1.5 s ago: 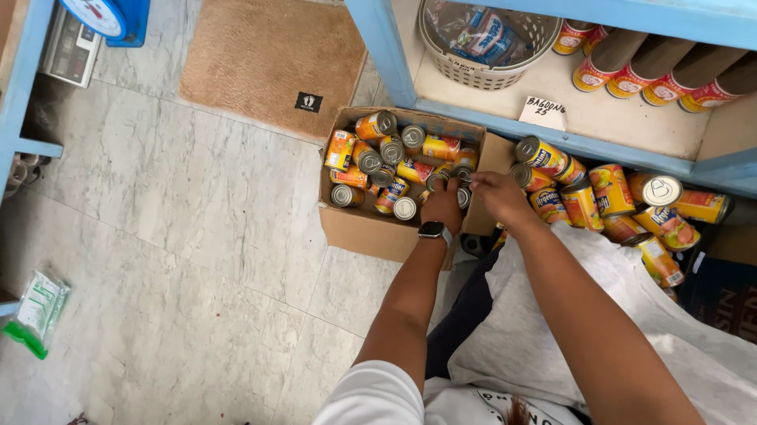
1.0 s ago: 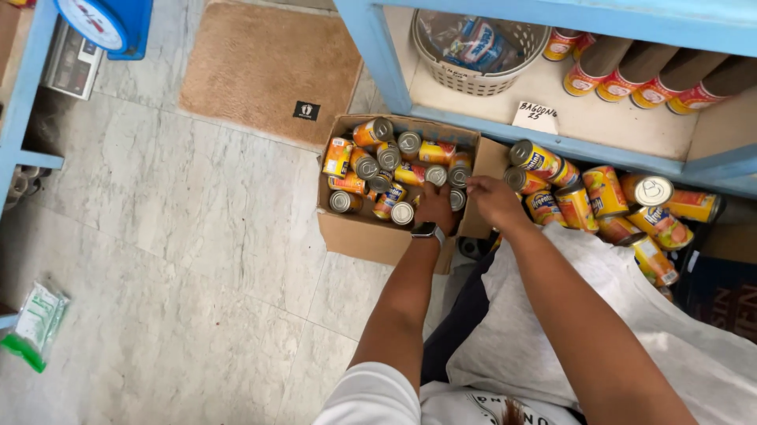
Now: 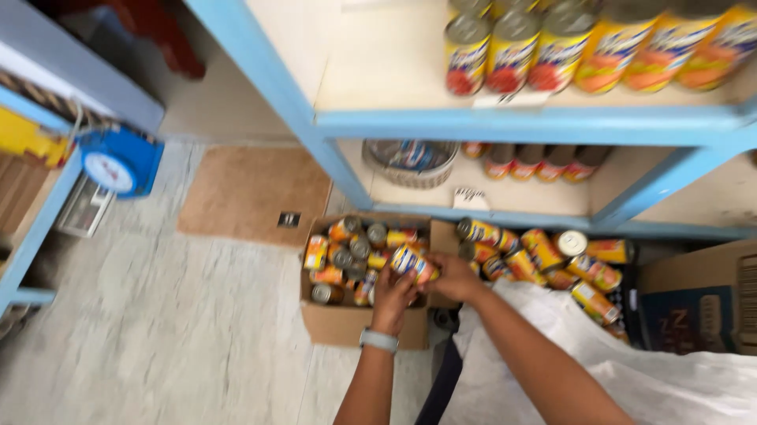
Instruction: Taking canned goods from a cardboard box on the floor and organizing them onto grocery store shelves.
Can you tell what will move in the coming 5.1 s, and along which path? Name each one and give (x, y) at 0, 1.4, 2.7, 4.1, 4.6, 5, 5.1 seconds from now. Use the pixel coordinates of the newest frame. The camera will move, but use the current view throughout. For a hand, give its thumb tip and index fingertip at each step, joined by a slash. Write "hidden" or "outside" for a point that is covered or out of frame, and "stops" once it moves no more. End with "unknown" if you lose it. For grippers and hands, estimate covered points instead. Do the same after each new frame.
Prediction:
yellow Argentina meat loaf can: (414, 264) outside outside outside stops
left hand: (413, 272)/(404, 257) outside outside unknown
right hand: (420, 291)/(422, 260) (696, 13)/outside (714, 17)/outside (695, 41)/outside (659, 71)/(671, 42) (653, 103)/(654, 85) (649, 111)/(647, 93)

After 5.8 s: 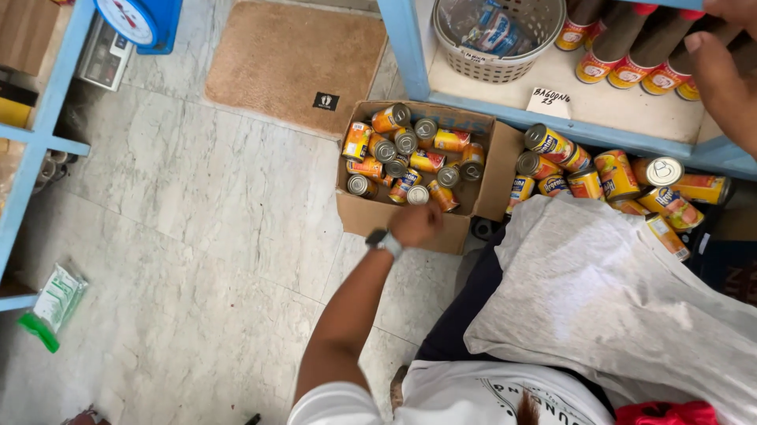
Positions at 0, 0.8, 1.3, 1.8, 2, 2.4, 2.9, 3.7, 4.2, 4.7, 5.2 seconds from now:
yellow Argentina meat loaf can: (403, 185) (413, 191) (428, 184) (464, 157) (497, 150) outside outside outside outside outside outside
left hand: (436, 229)/(433, 227) (425, 204)/(402, 192) (440, 189)/(429, 197) (465, 183)/(450, 155) (503, 187)/(485, 141) (713, 88)/outside outside outside outside outside outside
right hand: (703, 61)/(713, 29) (451, 240)/(449, 227) (453, 212)/(455, 205) (467, 175)/(468, 162) (496, 169)/(499, 146) (708, 69)/(752, 2) outside outside outside outside outside

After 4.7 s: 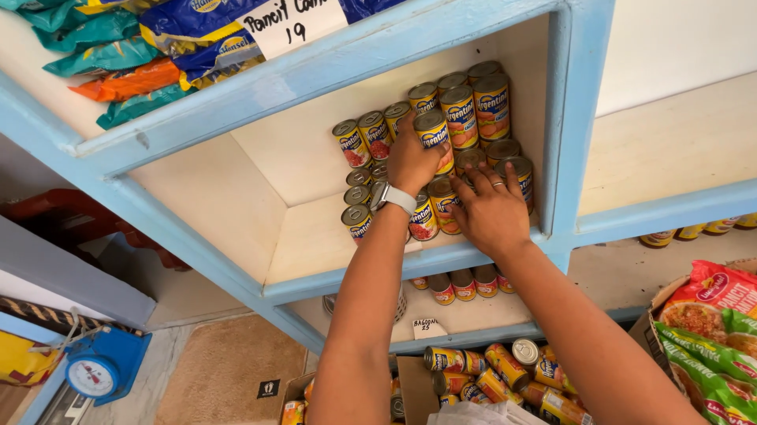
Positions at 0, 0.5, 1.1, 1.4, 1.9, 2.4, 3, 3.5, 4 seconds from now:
yellow Argentina meat loaf can: (433, 141) (428, 129) (427, 128) (428, 126) stops
left hand: (447, 145)/(412, 112) (440, 131)/(402, 106) (441, 129)/(403, 104) (444, 136)/(407, 104) (447, 154)/(401, 110) (442, 157)/(393, 114) outside outside outside
right hand: (453, 207)/(454, 177) (452, 206)/(454, 176) (450, 206)/(453, 177) (449, 206)/(453, 177) (450, 207)/(454, 178) (453, 207)/(457, 179) (440, 244)/(442, 209) outside/(354, 420) outside/(383, 423)

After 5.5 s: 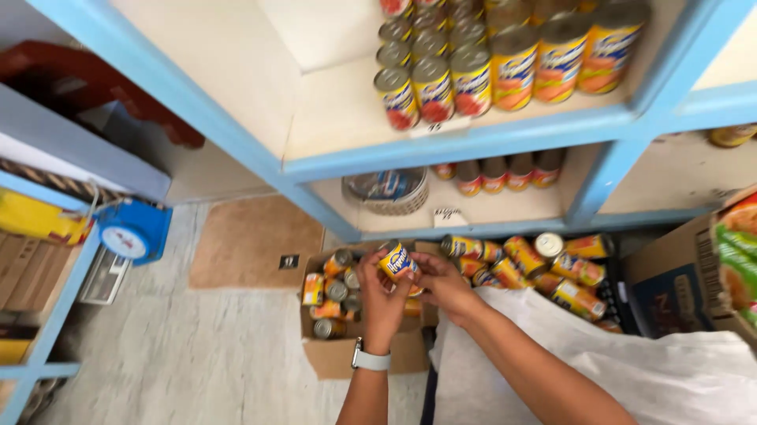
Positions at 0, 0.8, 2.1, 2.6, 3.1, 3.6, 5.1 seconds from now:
yellow Argentina meat loaf can: (399, 267) outside outside outside outside outside hidden
left hand: (411, 272)/(385, 250) outside outside outside outside outside (422, 333)/(420, 321)
right hand: (413, 278)/(409, 258) (595, 69)/outside (597, 81)/(610, 21) (596, 83)/(610, 22) (588, 94)/(612, 26) (594, 88)/(612, 21) (501, 190)/(510, 147)

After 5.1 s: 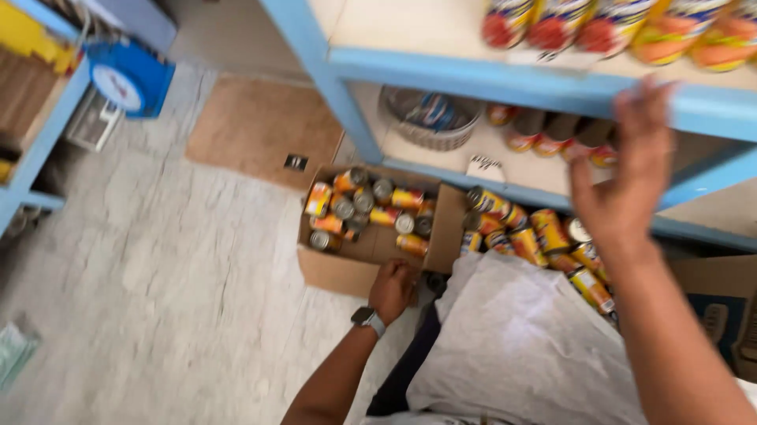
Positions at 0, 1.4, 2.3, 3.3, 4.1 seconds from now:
yellow and red Argentina corned beef can: (425, 220) (425, 220) (396, 236) (458, 174) outside
left hand: (414, 279)/(416, 268) (403, 244)/(388, 226) (388, 241)/(386, 224) (462, 193)/(453, 154) outside
right hand: (573, 151)/(617, 97) (427, 228)/(429, 220) (430, 227)/(432, 219) (459, 204)/(481, 168) (596, 77)/outside

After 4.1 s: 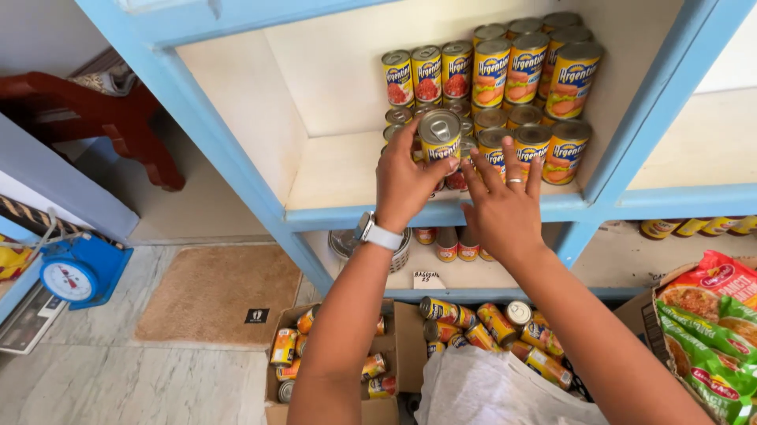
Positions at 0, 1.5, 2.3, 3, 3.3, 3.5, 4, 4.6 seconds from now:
yellow and red Argentina corned beef can: (440, 142) (461, 90) (464, 88) (461, 97) hidden hidden hidden hidden
left hand: (454, 160)/(424, 116) (471, 100)/(451, 74) (473, 98)/(454, 70) (416, 268)/(413, 244) (362, 374)/(359, 361) (357, 384)/(356, 374) (388, 390)/(378, 385) (384, 379)/(369, 373)
right hand: (467, 205)/(468, 160) (477, 198)/(473, 153) (482, 198)/(475, 154) (476, 205)/(468, 162) (431, 254)/(427, 216) (385, 333)/(374, 302) (384, 360)/(381, 340) (387, 366)/(384, 350)

